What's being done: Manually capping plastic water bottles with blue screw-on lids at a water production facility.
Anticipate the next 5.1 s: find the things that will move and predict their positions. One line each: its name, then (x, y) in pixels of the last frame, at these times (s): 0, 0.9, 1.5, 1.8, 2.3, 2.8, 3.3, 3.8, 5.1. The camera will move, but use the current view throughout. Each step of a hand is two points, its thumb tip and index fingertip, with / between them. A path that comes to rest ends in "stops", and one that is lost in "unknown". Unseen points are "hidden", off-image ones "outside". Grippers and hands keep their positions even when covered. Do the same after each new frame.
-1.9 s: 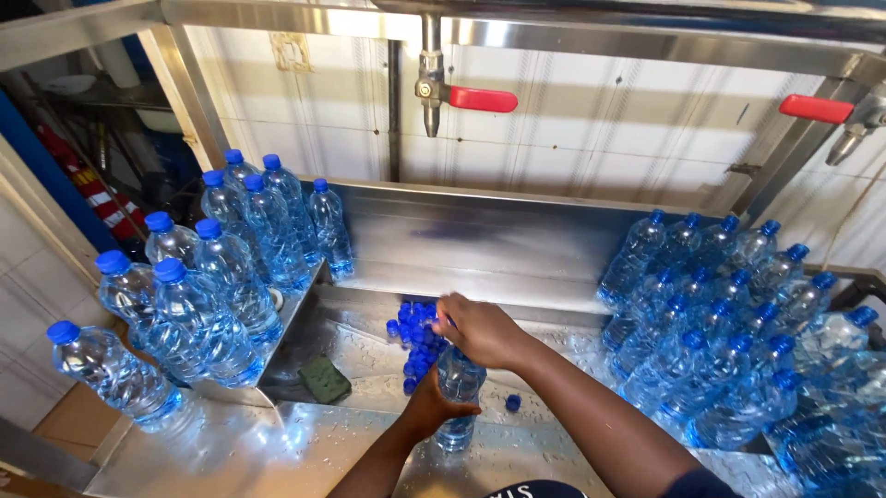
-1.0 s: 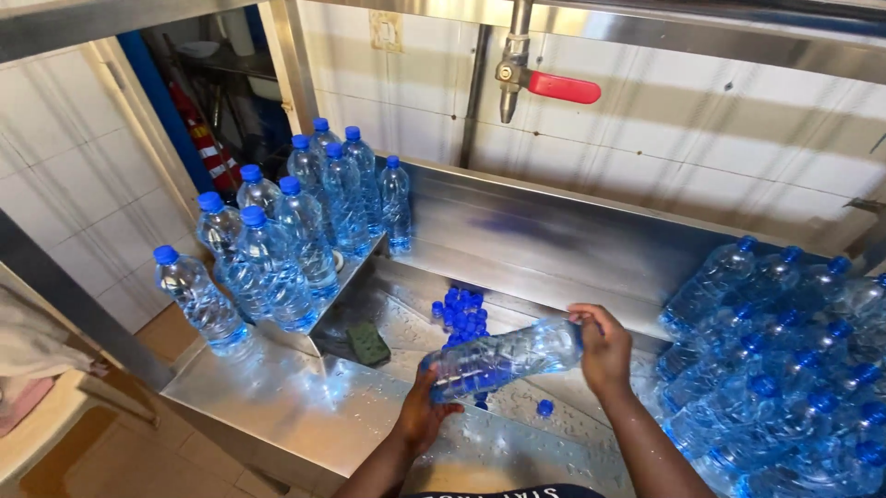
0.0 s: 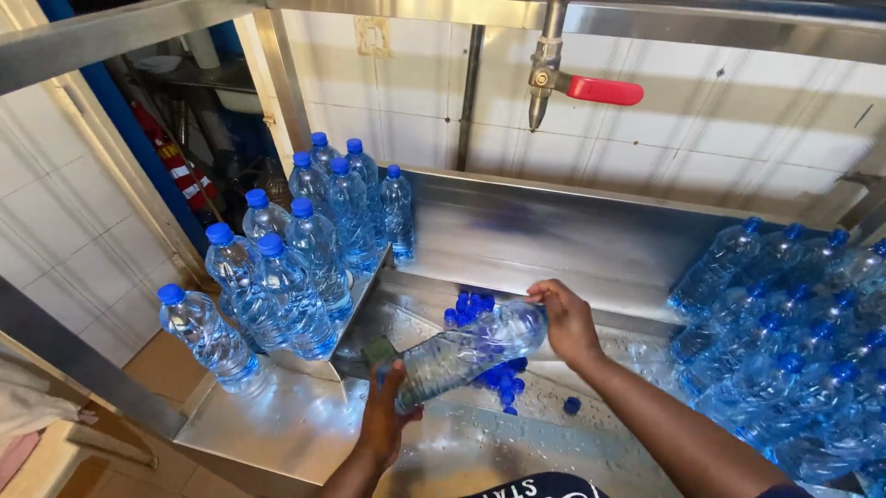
clear blue water bottle: (464, 353) (391, 377) (299, 397) (203, 390) (160, 392) (170, 380) stops
clear blue water bottle: hidden hidden hidden hidden hidden hidden (734, 393) (732, 397) (480, 392)
blue screw cap: hidden hidden (321, 348) (178, 347) (127, 351) hidden hidden hidden (131, 338)
blue screw cap: (570, 405) (570, 405) (570, 405) (570, 405) (570, 405) (653, 378) (764, 342) hidden (561, 355)
left hand: (400, 366)/(406, 364) (364, 414)/(348, 374) (339, 432)/(318, 411) (273, 412)/(221, 413) (231, 404)/(161, 427) (315, 393)/(292, 401) (494, 382)/(489, 379) (524, 398)/(522, 398) (422, 396)/(418, 387)
right hand: (547, 301)/(528, 300) (497, 327)/(491, 352) (348, 356)/(368, 356) (345, 384)/(350, 372) (493, 390)/(490, 393) (552, 414)/(554, 409) (727, 349)/(737, 344) (714, 363)/(717, 360) (555, 319)/(551, 345)

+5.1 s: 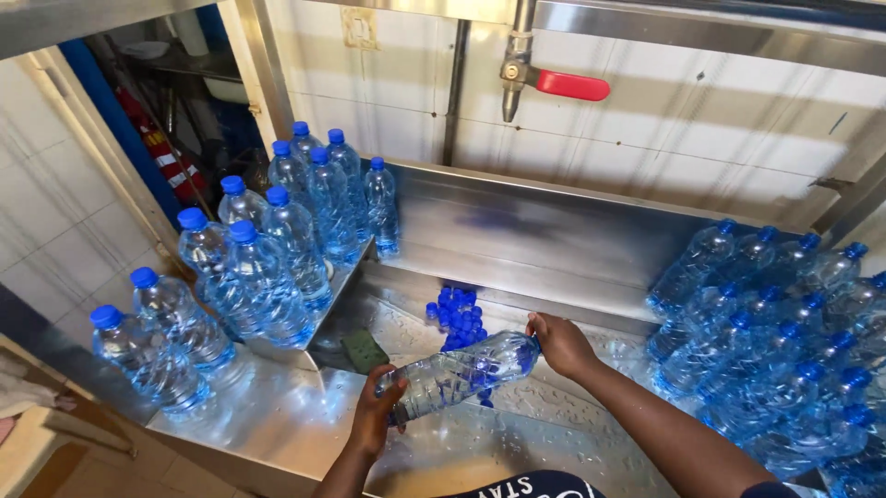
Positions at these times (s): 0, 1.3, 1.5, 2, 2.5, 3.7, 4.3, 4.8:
clear blue water bottle: (457, 375) (216, 360) (213, 359) (209, 345) stops
clear blue water bottle: hidden hidden hidden hidden hidden (734, 424) (480, 348) (391, 364)
blue screw cap: (534, 340) (179, 314) (176, 315) (169, 302) stops
blue screw cap: hidden hidden hidden hidden hidden (806, 401) (567, 312) (481, 331)
left hand: (402, 380)/(399, 372) (274, 386)/(217, 390) (270, 380)/(207, 390) (292, 401)/(260, 400) (438, 383)/(432, 382) (557, 397)/(560, 412) (410, 357)/(409, 329) (328, 384)/(323, 373)
right hand: (533, 307)/(529, 332) (423, 355)/(433, 357) (491, 380)/(500, 376) (493, 393)/(486, 374) (588, 376)/(589, 380) (785, 398)/(771, 385) (578, 306)/(555, 298) (468, 296)/(475, 325)

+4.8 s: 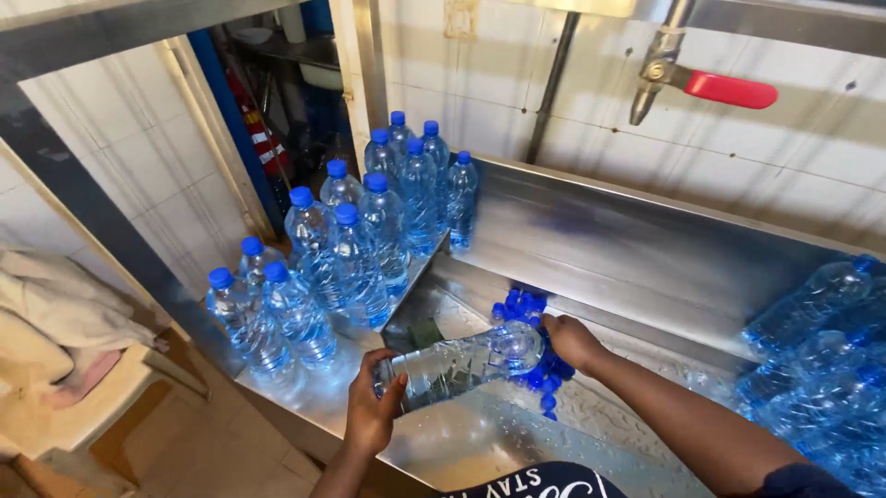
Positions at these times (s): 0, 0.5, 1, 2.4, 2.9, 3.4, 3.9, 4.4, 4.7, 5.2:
clear blue water bottle: (460, 364) (394, 382) (311, 382) hidden hidden hidden hidden hidden hidden hidden
clear blue water bottle: hidden hidden hidden hidden (849, 472) (829, 478) (676, 434) outside outside outside
blue screw cap: (555, 346) (473, 350) (316, 346) hidden hidden hidden hidden hidden hidden hidden
blue screw cap: hidden hidden hidden (662, 424) (740, 440) (859, 465) (802, 439) outside outside outside
left hand: (399, 374)/(394, 362) (348, 411)/(332, 374) (333, 405)/(288, 387) (534, 399)/(523, 382) (619, 432)/(615, 415) (616, 420)/(616, 431) (592, 393)/(604, 406) (686, 448)/(703, 485) outside outside
right hand: (544, 308)/(546, 338) (471, 323)/(475, 353) (326, 355)/(347, 354) (665, 407)/(667, 412) (880, 423)/outside (860, 452)/(858, 442) (832, 449)/(812, 440) outside outside outside

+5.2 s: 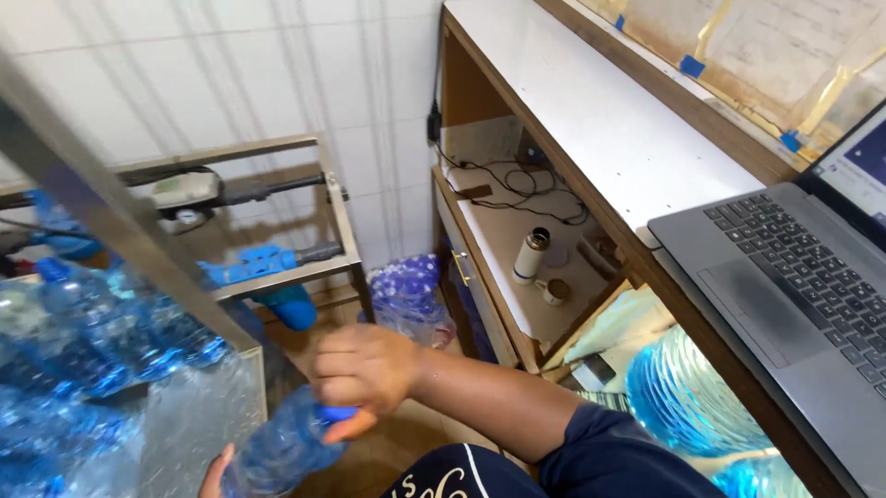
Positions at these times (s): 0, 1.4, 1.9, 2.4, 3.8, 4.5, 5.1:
clear blue water bottle: (281, 448) (446, 362) (410, 357) outside hidden hidden hidden
blue screw cap: (336, 411) (512, 345) (476, 310) outside hidden hidden hidden
left hand: (230, 449)/(252, 444) (356, 371)/(390, 371) (328, 399)/(349, 392) outside outside outside outside
right hand: (331, 433)/(335, 384) (477, 374)/(491, 371) (450, 329)/(462, 336) outside outside outside outside

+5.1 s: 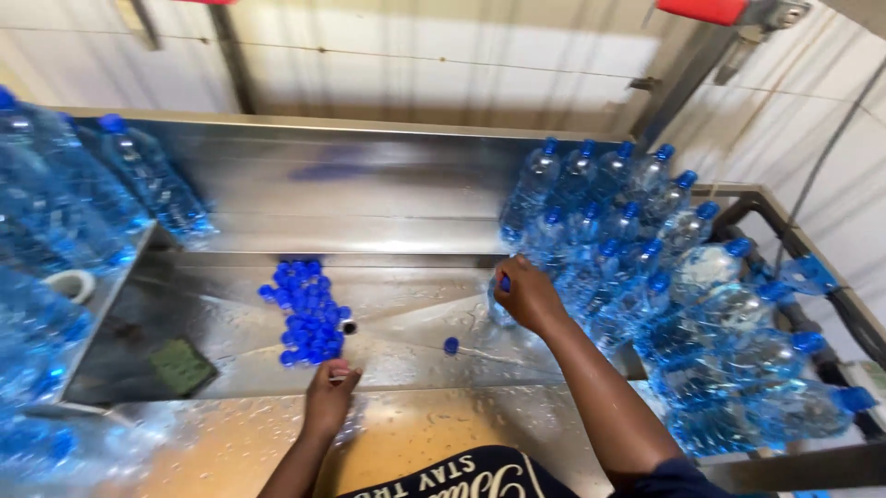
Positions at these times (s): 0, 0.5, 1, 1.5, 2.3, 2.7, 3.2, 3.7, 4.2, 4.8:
clear blue water bottle: (504, 297) (291, 362) (126, 433) (15, 494) outside outside stops
clear blue water bottle: hidden hidden hidden hidden hidden hidden (532, 262) (524, 257) (343, 361) (221, 407)
blue screw cap: (504, 282) (350, 325) (98, 362) (4, 418) outside outside stops
left hand: (358, 368)/(350, 366) (244, 390)/(223, 367) (100, 462)/(110, 446) outside outside outside (324, 370)/(306, 359) (338, 376)/(324, 367) (255, 390)/(266, 388) (139, 463)/(128, 444)
right hand: (503, 288)/(503, 287) (384, 270)/(360, 295) (225, 300)/(215, 296) (160, 341)/(174, 352) (259, 356)/(254, 332) (342, 355)/(338, 341) (551, 222)/(558, 222) (520, 221)/(524, 213) (408, 295)/(400, 303) (300, 304)/(327, 338)

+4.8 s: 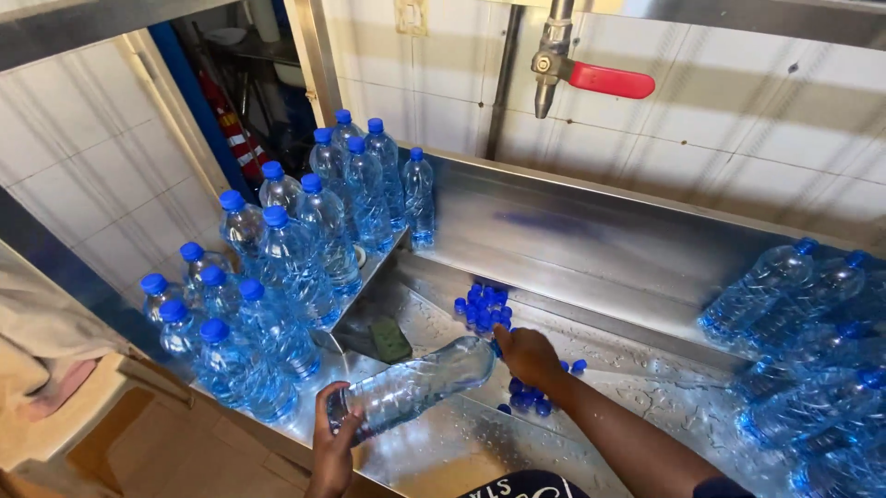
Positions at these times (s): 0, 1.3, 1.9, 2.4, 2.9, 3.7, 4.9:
clear blue water bottle: (413, 387) (395, 371) (441, 252) (460, 220) (449, 212) stops
green scouring sponge: (390, 340) (390, 340) (390, 340) (390, 340) (390, 350) (721, 479) (721, 479)
blue screw cap: (497, 346) (447, 311) (435, 203) (467, 172) (451, 167) stops
left hand: (360, 404)/(354, 386) (370, 417)/(336, 370) (380, 434)/(355, 378) (367, 458)/(354, 405) (356, 469)/(344, 419) unknown
right hand: (497, 325)/(510, 364) (455, 300)/(469, 329) (429, 206)/(444, 210) (464, 177)/(472, 167) (395, 372)/(387, 354) (625, 431)/(641, 410) (782, 389)/(795, 381)

